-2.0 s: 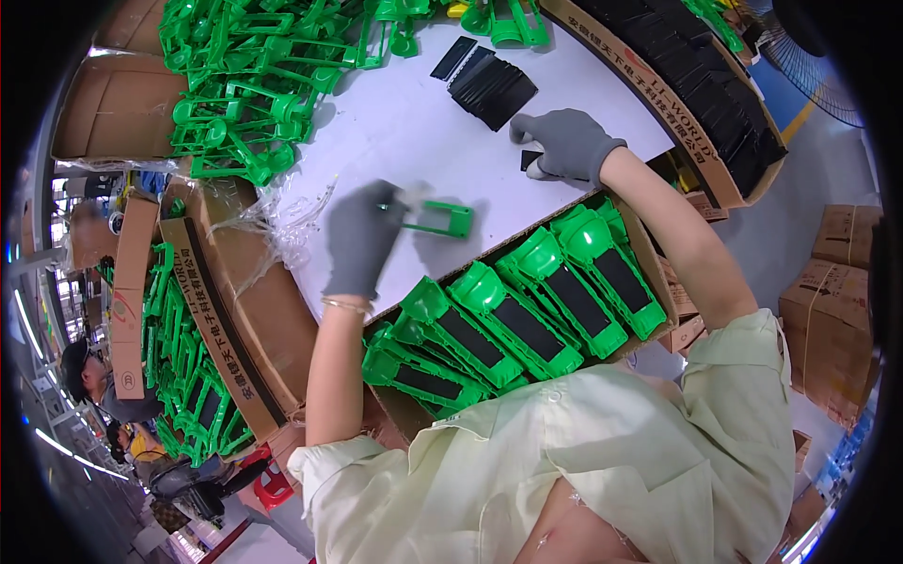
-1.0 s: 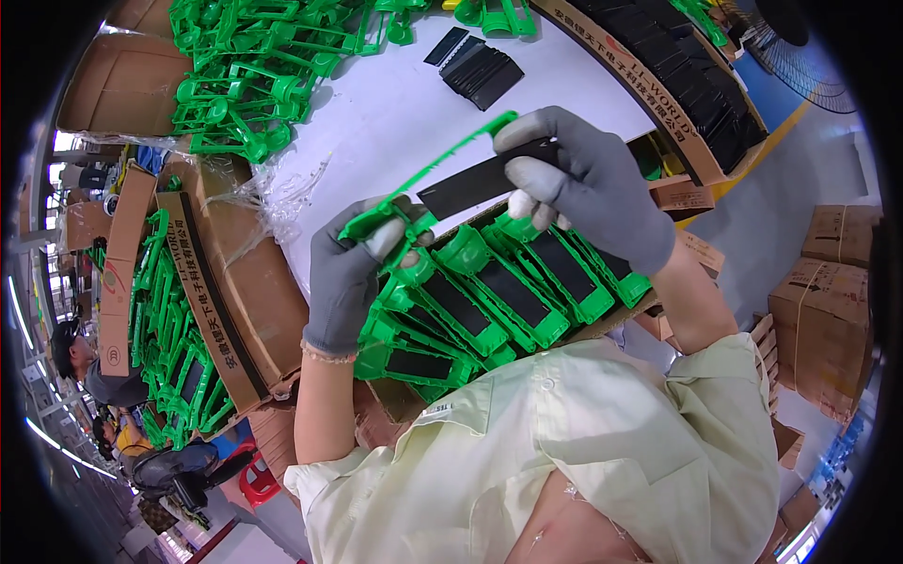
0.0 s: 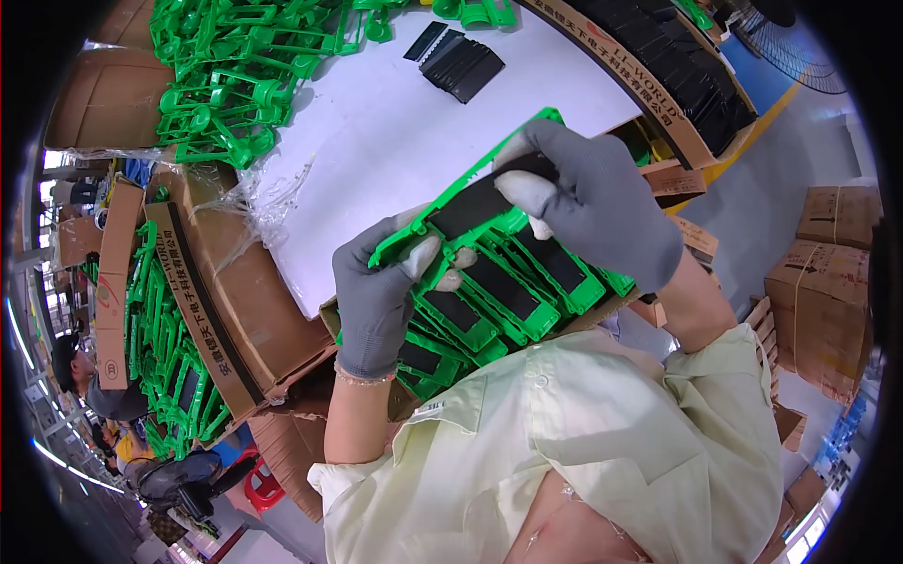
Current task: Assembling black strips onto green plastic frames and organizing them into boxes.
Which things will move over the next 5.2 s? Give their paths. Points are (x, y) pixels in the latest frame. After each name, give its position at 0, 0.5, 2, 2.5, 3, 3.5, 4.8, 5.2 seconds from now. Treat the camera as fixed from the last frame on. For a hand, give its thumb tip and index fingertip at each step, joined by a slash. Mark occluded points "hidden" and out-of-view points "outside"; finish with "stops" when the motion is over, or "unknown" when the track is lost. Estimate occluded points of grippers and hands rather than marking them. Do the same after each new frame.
green plastic frame: (466, 195) (446, 255) hidden hidden hidden hidden hidden hidden
black strip: (487, 199) (459, 259) hidden hidden hidden hidden hidden hidden
cardboard box of assembled green frames: (497, 299) (497, 299) (486, 281) (410, 299) (209, 416) (169, 487) (137, 373) (124, 374)
shallow cardboard box: (117, 282) (117, 282) (117, 282) (117, 282) (117, 282) (119, 265) hidden (479, 301)
left hand: (433, 240)/(437, 209) (414, 276)/(413, 254) (359, 340)/(360, 316) (286, 422)/(296, 373) outside/(252, 549) outside (165, 472)/(164, 449) (185, 537)/(175, 527)
right hand: (510, 179)/(507, 163) (497, 246)/(497, 215) (637, 198)/(610, 188) (643, 55)/(581, 49) (128, 140)/(116, 127) (130, 225)/(108, 220) unknown

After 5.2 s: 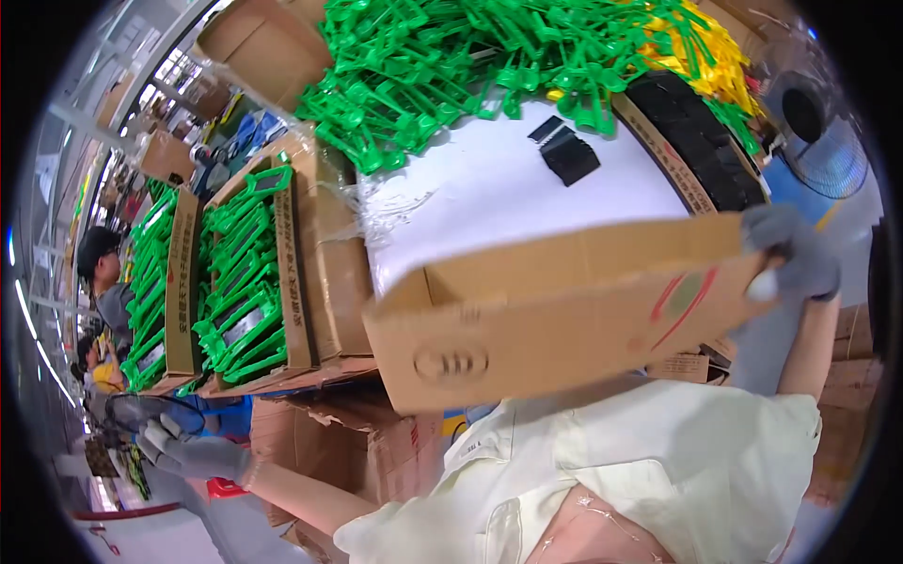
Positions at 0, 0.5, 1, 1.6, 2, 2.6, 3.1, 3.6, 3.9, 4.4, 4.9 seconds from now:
shallow cardboard box: (564, 313) (559, 323) (547, 327) (547, 327) (547, 327) (547, 327) (547, 327) (547, 327) (547, 327) (558, 320) (544, 336)
pile of green plastic frames: (466, 63) (466, 63) (489, 27) (473, 60) (478, 78) (486, 72) (484, 84) (483, 97) (484, 102) (503, 101) (503, 101)
stack of black strips: (569, 157) (569, 157) (569, 157) (569, 157) (569, 157) (592, 170) (589, 176) (593, 198) (598, 179) stops
left hand: (148, 433)/(142, 421) (415, 126)/(387, 103) (389, 63)/(343, 64) (399, 100)/(387, 108) (385, 136)/(370, 150) (491, 31)/(477, 2) (446, 82)/(429, 72) (426, 174)/(428, 160) (422, 172)/(431, 146) (546, 398)/(554, 343) (530, 290)/(532, 261)
right hand: (753, 294)/(748, 246) (647, 378)/(643, 367) (614, 16)/(636, 5) (495, 31)/(487, 0) (436, 95)/(408, 79) (574, 181)/(566, 162) (575, 178)/(567, 154) (578, 174)/(579, 155) (626, 170)/(627, 151) (672, 300)/(674, 280) (625, 223)/(615, 206)

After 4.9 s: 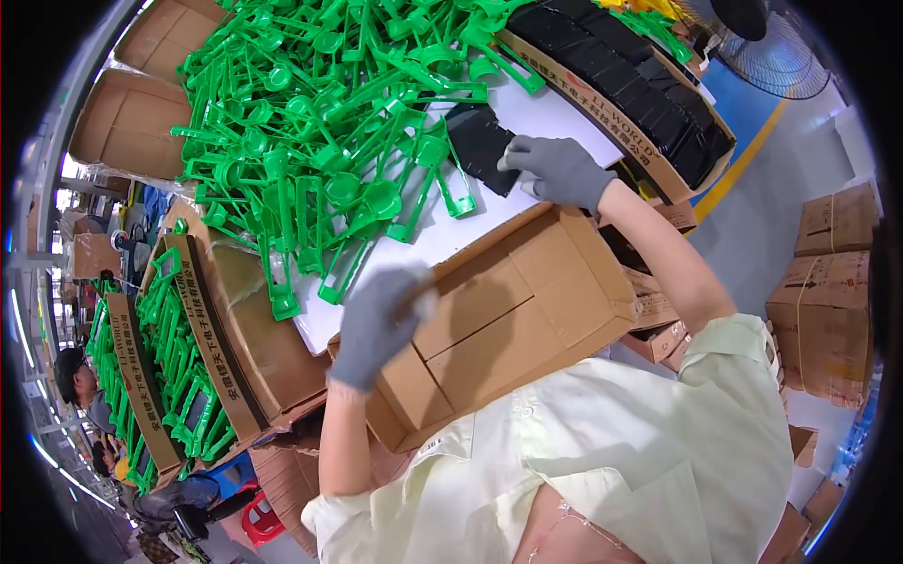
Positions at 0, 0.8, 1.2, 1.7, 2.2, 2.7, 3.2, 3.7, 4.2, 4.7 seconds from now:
green plastic frame: (357, 244) (372, 215) (412, 231) (375, 231) (456, 255) (460, 253) (496, 283) (554, 282) (551, 275) (555, 238)
black strip: hidden (506, 174) (501, 163) (488, 201) (464, 239) (464, 256) (501, 287) (559, 284) (560, 279) (568, 260)
green plastic frame: hidden hidden hidden hidden hidden hidden hidden hidden (268, 278) (267, 239)
left hand: (432, 305)/(423, 273) (361, 210)/(334, 197) (385, 249)/(354, 249) (366, 268)/(357, 248) (435, 283)/(439, 261) (462, 269)/(456, 252) (483, 290)/(483, 283) (528, 250)/(519, 249) (551, 263)/(532, 228) (302, 300)/(302, 269)
right hand: (527, 184)/(509, 169) (514, 164)/(512, 156) (517, 160)/(520, 153) (514, 195)/(506, 183) (494, 233)/(488, 224) (504, 227)/(503, 202) (543, 251)/(557, 251) (603, 257)/(608, 236) (616, 217)/(615, 214) (555, 156)/(552, 147)

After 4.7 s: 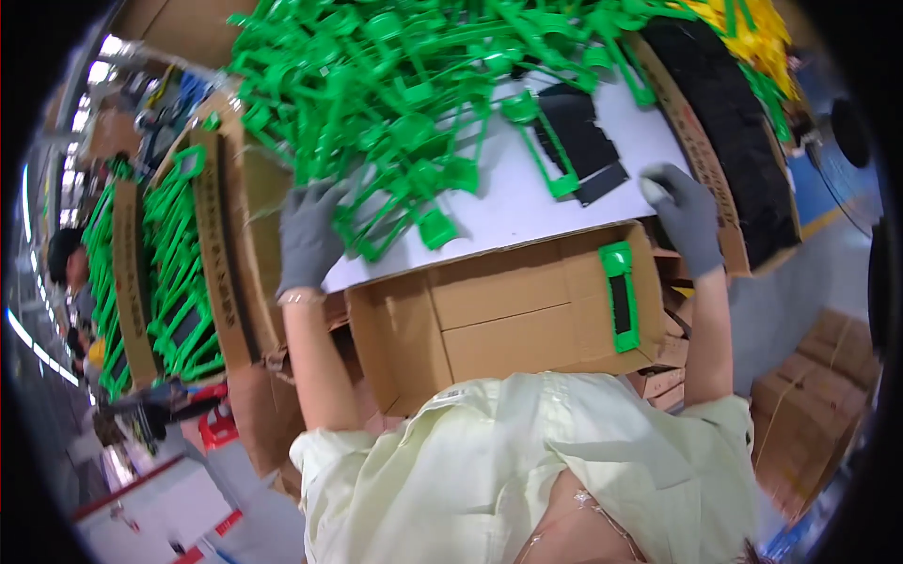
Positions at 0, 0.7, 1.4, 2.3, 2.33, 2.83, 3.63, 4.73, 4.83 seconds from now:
green plastic frame: (316, 152) (371, 197) (556, 270) (565, 313) (567, 312) (591, 298) (594, 311) stops
black strip: (601, 185) (594, 197) (578, 272) (568, 320) (570, 319) (590, 306) stops
green plastic frame: (540, 144) (540, 144) (540, 144) (540, 144) (540, 144) (540, 144) (507, 144) (508, 249) (489, 262)
left hand: (335, 226)/(344, 194) (336, 225)/(330, 212) (509, 281)/(519, 262) (542, 310)/(545, 298) (544, 308)/(546, 298) (570, 283)/(539, 270) (470, 161)/(469, 179) (438, 249)/(461, 240) (442, 261)/(458, 251)
right hand: (649, 183)/(648, 172) (595, 204)/(594, 186) (593, 274)/(596, 254) (589, 331)/(604, 319) (592, 331)/(606, 320) (588, 181)/(596, 154) (488, 179)/(510, 137) (576, 270)/(533, 261) (577, 248)/(546, 234)

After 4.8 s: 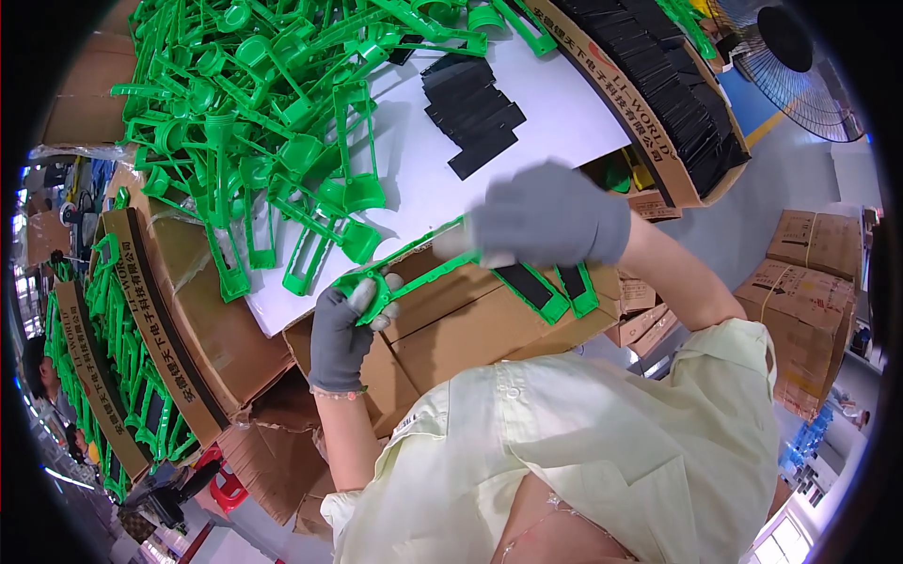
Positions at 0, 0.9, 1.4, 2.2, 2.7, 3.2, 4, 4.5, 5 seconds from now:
green plastic frame: (409, 268) (451, 273) (450, 284) (450, 317) (467, 302) stops
black strip: (483, 154) (481, 262) (480, 271) (458, 316) (474, 302) stops
green plastic frame: (358, 148) (358, 148) (358, 148) (358, 148) (358, 148) (342, 169) (448, 279) (449, 347) (450, 320)
black strip: hidden hidden hidden (492, 135) (499, 131) (507, 175) (478, 266) (456, 348) (460, 323)
left hand: (362, 281)/(379, 263) (417, 287)/(426, 265) (443, 297)/(447, 275) (432, 321)/(431, 315) (363, 205)/(341, 198) (334, 217)/(320, 203) (436, 295)/(439, 271) (423, 353)/(425, 340) (420, 306)/(387, 302)
right hand: (499, 228)/(458, 225) (508, 254)/(506, 241) (510, 251)/(516, 222) (533, 201)/(533, 180) (523, 130)/(527, 106) (532, 172)/(533, 166) (503, 247)/(516, 218) (493, 326)/(500, 310) (507, 128)/(507, 104)

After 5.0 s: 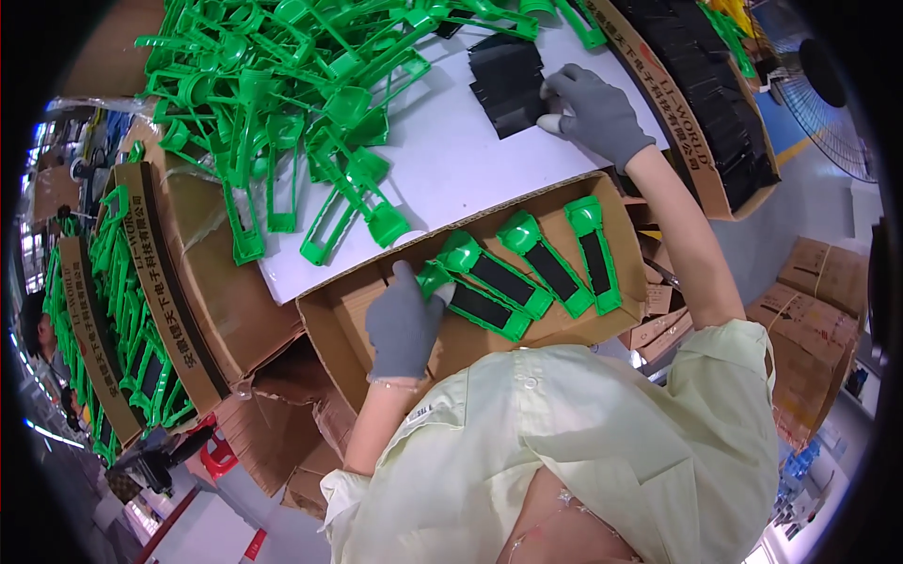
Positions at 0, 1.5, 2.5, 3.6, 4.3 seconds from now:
green plastic frame: (361, 197) (464, 238) (479, 270) (436, 310) (436, 310)
black strip: (523, 120) (499, 244) (490, 275) (443, 314) (443, 314)
green plastic frame: (339, 214) (339, 214) (339, 214) (357, 197) (320, 197)
black strip: hidden (520, 121) (520, 121) (505, 113) (554, 158)
left hand: (442, 285)/(408, 278) (424, 275)/(427, 247) (455, 292)/(457, 266) (359, 235)/(350, 222) (298, 203)/(289, 162)
right hand: (548, 115)/(552, 91) (536, 234)/(528, 229) (531, 225)/(555, 174) (501, 123)/(502, 98) (587, 141)/(587, 135)

